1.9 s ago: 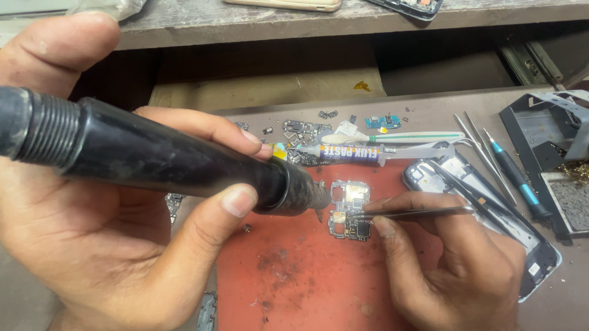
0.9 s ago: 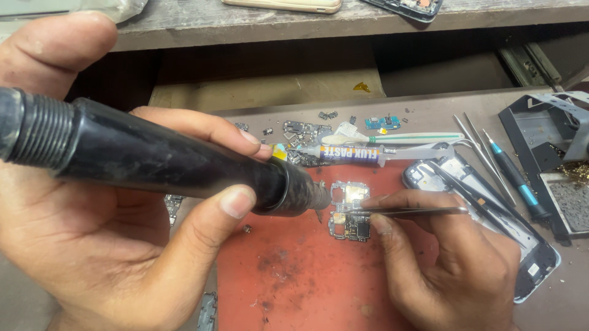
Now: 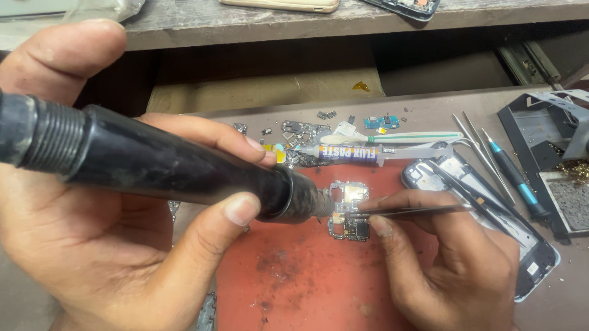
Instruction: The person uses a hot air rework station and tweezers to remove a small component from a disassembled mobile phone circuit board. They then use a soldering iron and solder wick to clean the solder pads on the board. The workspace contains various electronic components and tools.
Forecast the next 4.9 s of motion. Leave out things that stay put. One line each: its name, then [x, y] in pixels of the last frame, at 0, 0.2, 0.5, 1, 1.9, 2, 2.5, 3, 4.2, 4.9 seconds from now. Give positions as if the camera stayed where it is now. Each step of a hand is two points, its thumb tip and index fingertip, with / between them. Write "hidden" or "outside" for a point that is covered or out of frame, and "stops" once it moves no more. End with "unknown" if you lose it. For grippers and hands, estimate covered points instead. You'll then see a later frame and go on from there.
black hot air gun: [175, 165] [174, 166] [172, 166] [172, 166] [207, 172] [194, 168] [196, 173] [190, 172] [198, 170] [198, 171]
left hand: [246, 177]/[108, 44] [246, 175]/[108, 46] [246, 176]/[106, 42] [247, 174]/[107, 41] [268, 195]/[134, 62] [260, 191]/[118, 54] [265, 199]/[115, 50] [259, 192]/[106, 45] [249, 190]/[106, 43] [252, 191]/[108, 44]

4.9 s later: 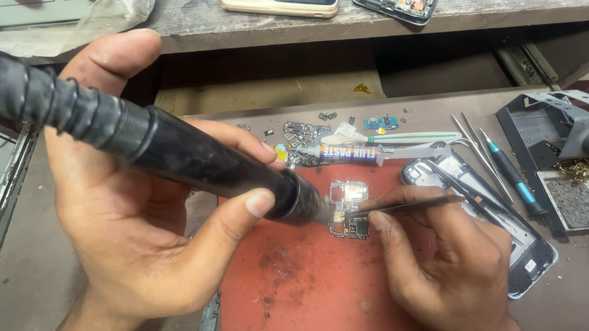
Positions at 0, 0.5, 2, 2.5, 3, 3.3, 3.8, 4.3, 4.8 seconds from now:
left hand: [257, 185]/[130, 51] [253, 179]/[128, 48] [261, 183]/[140, 53] [258, 186]/[142, 59] [255, 181]/[138, 55] [261, 183]/[143, 58] [257, 184]/[140, 58] [255, 184]/[134, 54] [259, 187]/[149, 63]

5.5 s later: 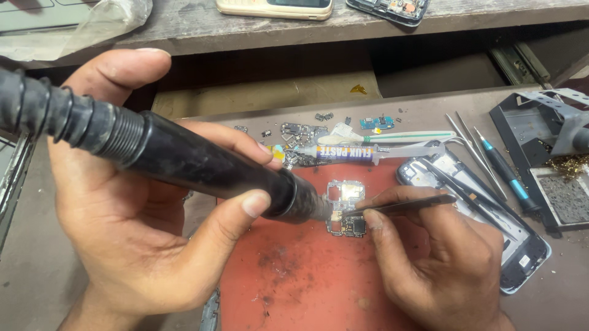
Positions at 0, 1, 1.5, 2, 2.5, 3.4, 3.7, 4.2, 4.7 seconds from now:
left hand: [255, 187]/[137, 64] [256, 189]/[138, 68] [259, 187]/[140, 67] [260, 190]/[140, 70] [259, 193]/[139, 74] [257, 193]/[140, 75] [260, 196]/[145, 76] [257, 190]/[145, 77] [260, 188]/[150, 71]

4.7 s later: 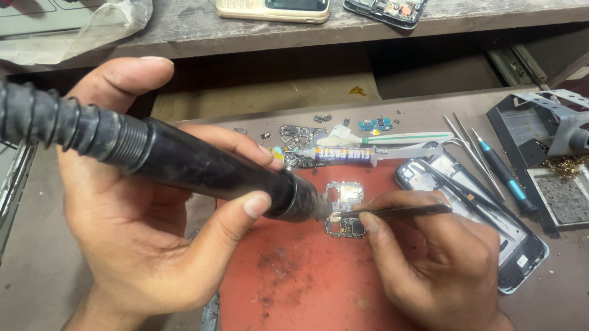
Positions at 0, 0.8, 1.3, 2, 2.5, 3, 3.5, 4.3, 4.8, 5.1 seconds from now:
black hot air gun: [208, 167] [210, 171] [201, 165] [196, 164] [194, 164] [190, 165] [191, 166] [186, 170] [182, 170] [181, 171]
metal tweezers: [397, 211] [396, 213] [395, 212] [454, 192] [487, 182] [477, 185] [464, 183] [412, 185] stops
small square metal shield: hidden hidden hidden hidden [397, 196] [397, 196] [382, 196] [349, 200] stops
left hand: [259, 189]/[149, 74] [264, 188]/[152, 76] [253, 187]/[138, 69] [257, 175]/[138, 74] [259, 170]/[135, 74] [253, 164]/[124, 70] [257, 170]/[126, 75] [254, 174]/[123, 80] [252, 172]/[119, 84] [252, 171]/[114, 79]
right hand: [372, 215]/[379, 200] [371, 216]/[377, 201] [371, 215]/[376, 200] [417, 192]/[430, 172] [459, 193]/[472, 168] [446, 197]/[457, 176] [433, 195]/[445, 170] [391, 198]/[395, 176] stops

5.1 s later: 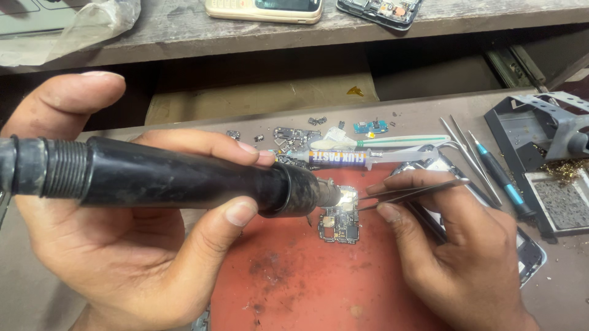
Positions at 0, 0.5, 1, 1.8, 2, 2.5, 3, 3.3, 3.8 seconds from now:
black hot air gun: [173, 180] [171, 180] [169, 179] [169, 179] [172, 180] [186, 184] [195, 187] [203, 187] [209, 189]
metal tweezers: [410, 193] [412, 193] [418, 193] [423, 194] [430, 195] [415, 200] [412, 204] stops
left hand: [248, 179]/[102, 85] [247, 178]/[103, 83] [244, 177]/[99, 82] [245, 176]/[103, 83] [249, 178]/[103, 83] [260, 190]/[125, 88] [266, 194]/[143, 91] [268, 201]/[155, 94] [269, 204]/[154, 98]
right hand: [392, 205]/[395, 182] [390, 205]/[398, 179] [397, 199]/[409, 182] [398, 198]/[409, 181] [398, 199]/[413, 179] [390, 207]/[401, 186] [386, 210]/[392, 193] stops

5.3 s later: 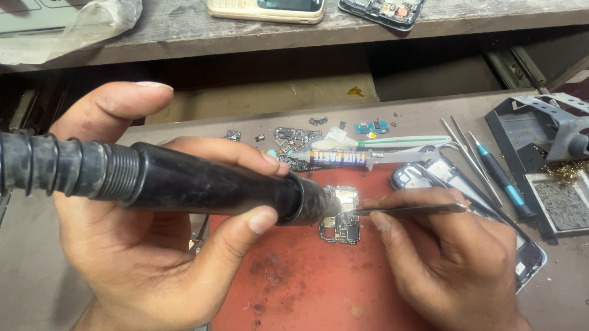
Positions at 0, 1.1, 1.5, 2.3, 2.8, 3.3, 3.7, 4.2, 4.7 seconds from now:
black hot air gun: [202, 186] [200, 186] [201, 185] [202, 186] [194, 183] [200, 185] [199, 184] [198, 184] [166, 181]
metal tweezers: [409, 211] [419, 205] [420, 206] [415, 207] [411, 209] [410, 206] [410, 205] [423, 205] [417, 203]
left hand: [271, 198]/[155, 88] [268, 199]/[155, 95] [271, 198]/[152, 89] [274, 195]/[153, 88] [266, 192]/[140, 86] [267, 197]/[150, 94] [268, 195]/[150, 91] [269, 195]/[154, 90] [247, 177]/[116, 85]
right hand: [382, 214]/[390, 199] [394, 206]/[404, 191] [393, 208]/[402, 192] [387, 210]/[394, 192] [385, 213]/[391, 197] [385, 208]/[390, 190] [383, 209]/[390, 190] [392, 204]/[404, 189] [391, 206]/[401, 190]

